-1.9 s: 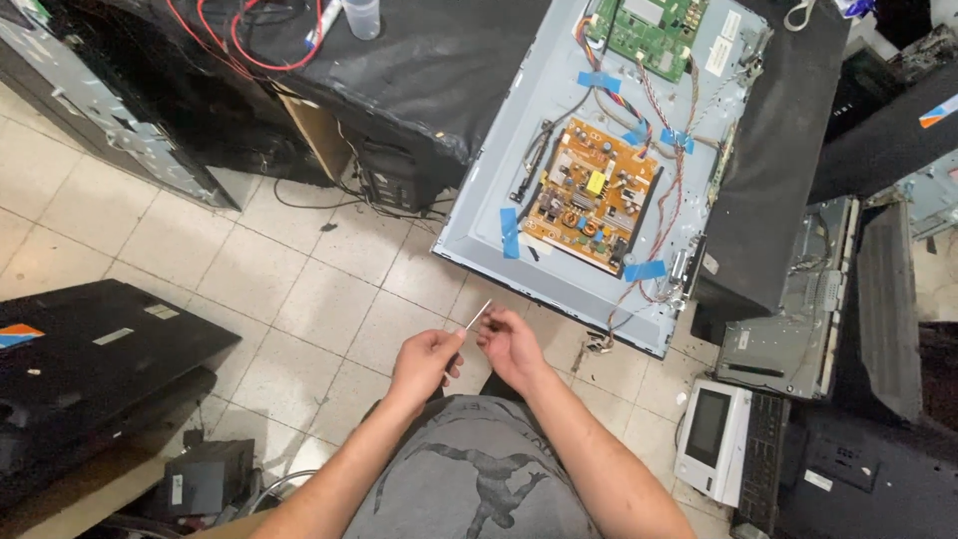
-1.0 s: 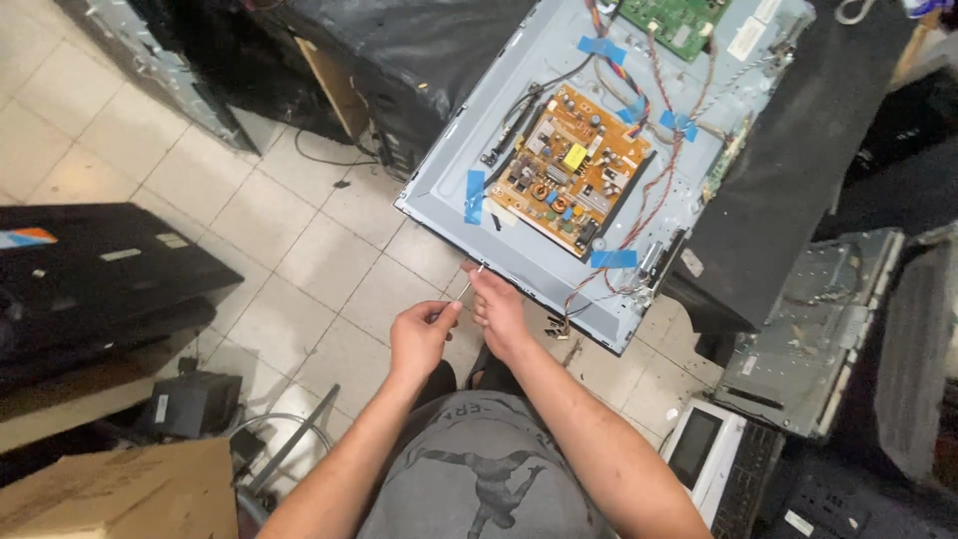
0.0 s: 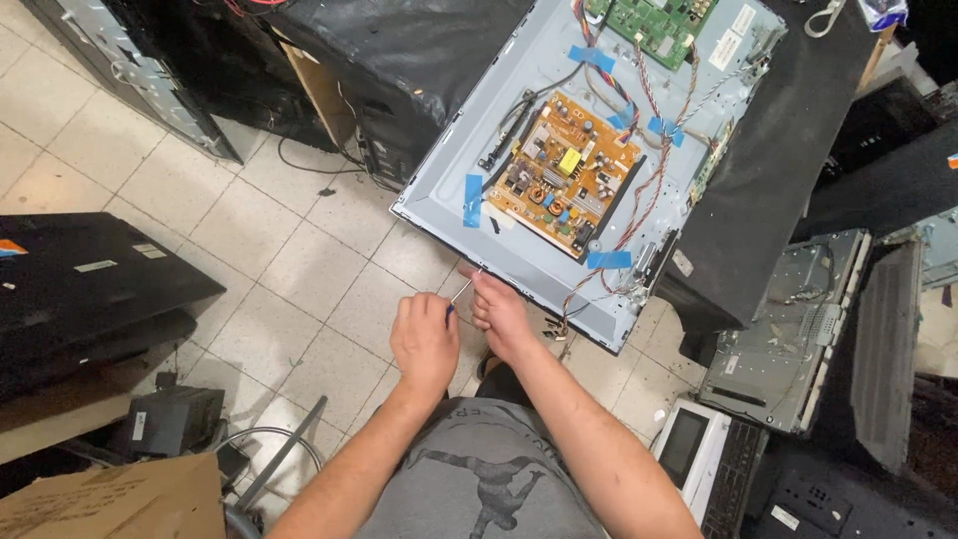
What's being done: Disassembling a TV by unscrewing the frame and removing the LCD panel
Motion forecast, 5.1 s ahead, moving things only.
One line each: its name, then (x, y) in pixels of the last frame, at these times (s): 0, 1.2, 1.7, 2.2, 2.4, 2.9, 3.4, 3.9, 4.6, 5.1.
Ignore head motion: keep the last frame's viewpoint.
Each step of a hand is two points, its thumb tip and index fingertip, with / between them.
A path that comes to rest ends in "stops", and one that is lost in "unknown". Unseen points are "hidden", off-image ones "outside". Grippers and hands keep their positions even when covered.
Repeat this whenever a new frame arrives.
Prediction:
blue and yellow screwdriver: (452, 304) (458, 305) (455, 305) (452, 325) (456, 339) (497, 345) (495, 338) (504, 345) (500, 340) (500, 350)
left hand: (450, 316)/(445, 311) (462, 308)/(448, 317) (453, 300)/(455, 321) (461, 330)/(454, 340) (465, 346)/(458, 353) (508, 350)/(504, 360) (504, 346)/(498, 346) (517, 348)/(506, 350) (513, 341)/(508, 350) (502, 320)/(517, 348)
right hand: (472, 274)/(461, 269) (459, 282)/(463, 294) (466, 276)/(461, 289) (474, 279)/(466, 283) (495, 299)/(485, 297) (522, 317)/(515, 313) (520, 307)/(512, 302) (521, 313)/(514, 305) (523, 309)/(514, 300) (512, 312)/(503, 313)

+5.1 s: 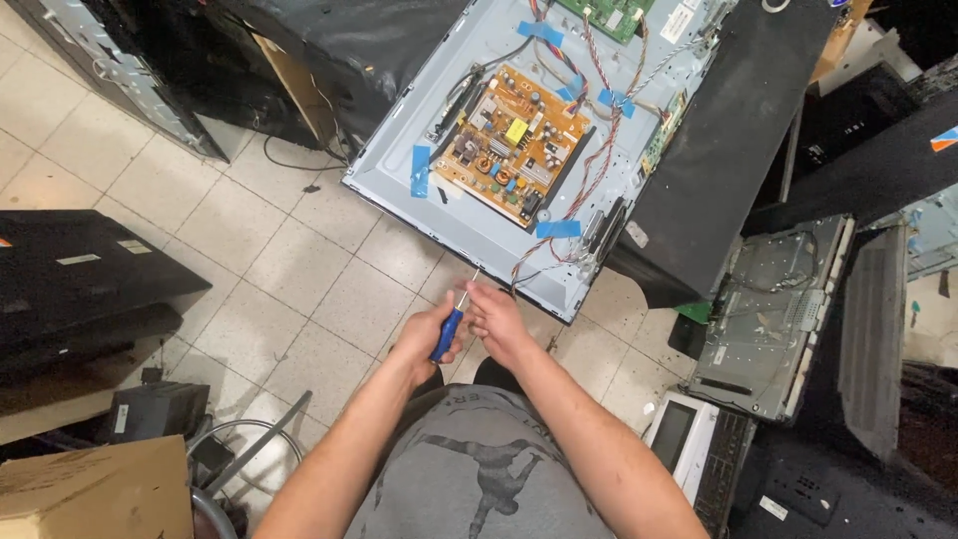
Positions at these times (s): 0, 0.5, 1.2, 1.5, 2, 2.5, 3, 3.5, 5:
blue and yellow screwdriver: (452, 320) (458, 316) (451, 316) (454, 309) (456, 352) (504, 355) (519, 353) (525, 352) (539, 350)
left hand: (452, 289)/(468, 317) (467, 298)/(468, 318) (446, 299)/(460, 325) (462, 307)/(460, 323) (456, 352)/(458, 368) (504, 357)/(501, 376) (526, 357)/(522, 362) (537, 358)/(526, 358) (541, 341)/(546, 368)
right hand: (464, 283)/(457, 285) (460, 285)/(465, 297) (466, 276)/(470, 290) (472, 268)/(467, 281) (489, 308)/(483, 316) (555, 335)/(555, 352) (547, 326)/(537, 323) (550, 325)/(539, 319) (543, 326)/(546, 339)

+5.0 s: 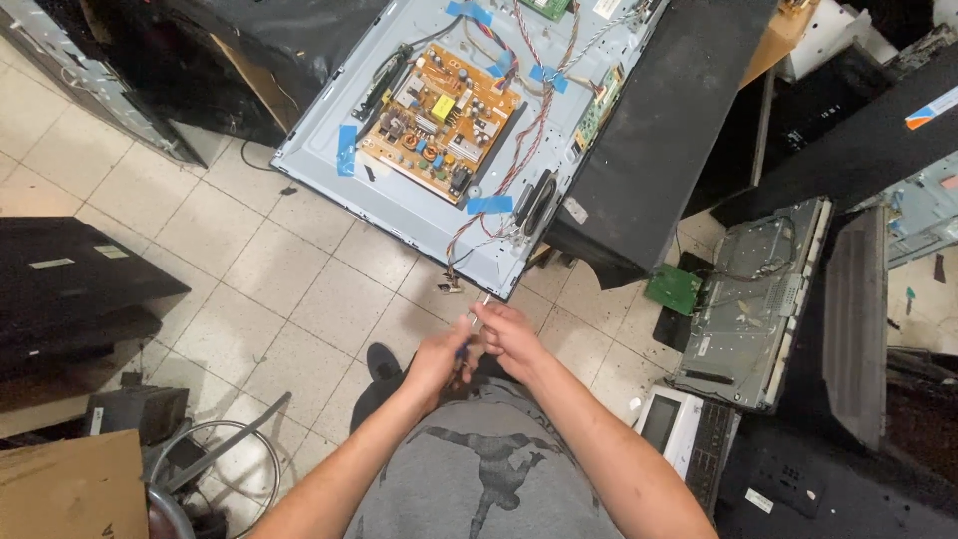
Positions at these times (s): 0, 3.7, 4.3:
blue and yellow screwdriver: (470, 326) (205, 13) outside
left hand: (468, 315)/(479, 345) (194, 22)/(196, 2) (301, 81)/(291, 126)
right hand: (474, 303)/(479, 316) outside (330, 241)/(361, 225)

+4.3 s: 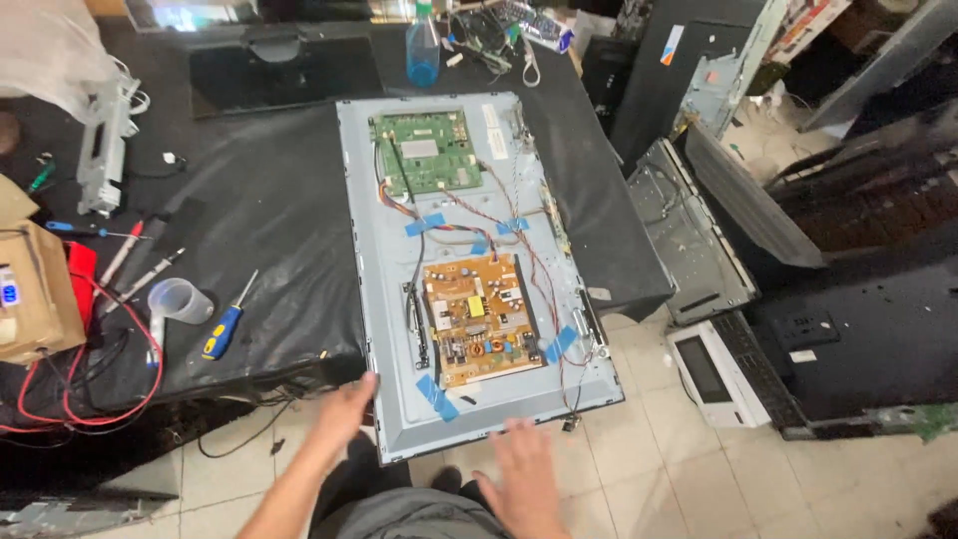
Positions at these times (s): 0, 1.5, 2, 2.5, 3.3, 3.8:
flat-screen TV: (461, 262) (562, 216) (493, 224) (505, 183) (468, 235) (465, 216)
gray TV bezel frame: (461, 262) (550, 218) (499, 240) (515, 169) (473, 215) (481, 208)
left hand: (367, 372)/(371, 411) (338, 45)/(403, 29) (185, 56)/(185, 25) (184, 86)/(185, 153) (286, 180)/(269, 205) (281, 272)/(265, 292)

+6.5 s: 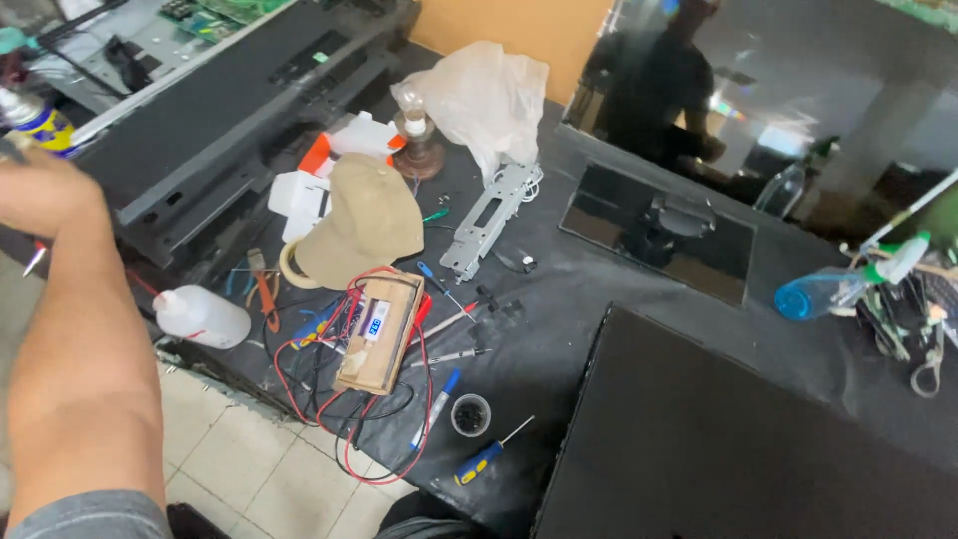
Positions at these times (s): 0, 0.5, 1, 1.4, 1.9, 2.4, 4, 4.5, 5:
blue and yellow screwdriver: (489, 454) (489, 454) (489, 454) (489, 454) (489, 454) (489, 454) (489, 454) (505, 451) (507, 470)
flat-screen TV: (748, 457) (772, 520) (738, 503) (739, 500) (770, 521) (784, 533) outside outside outside

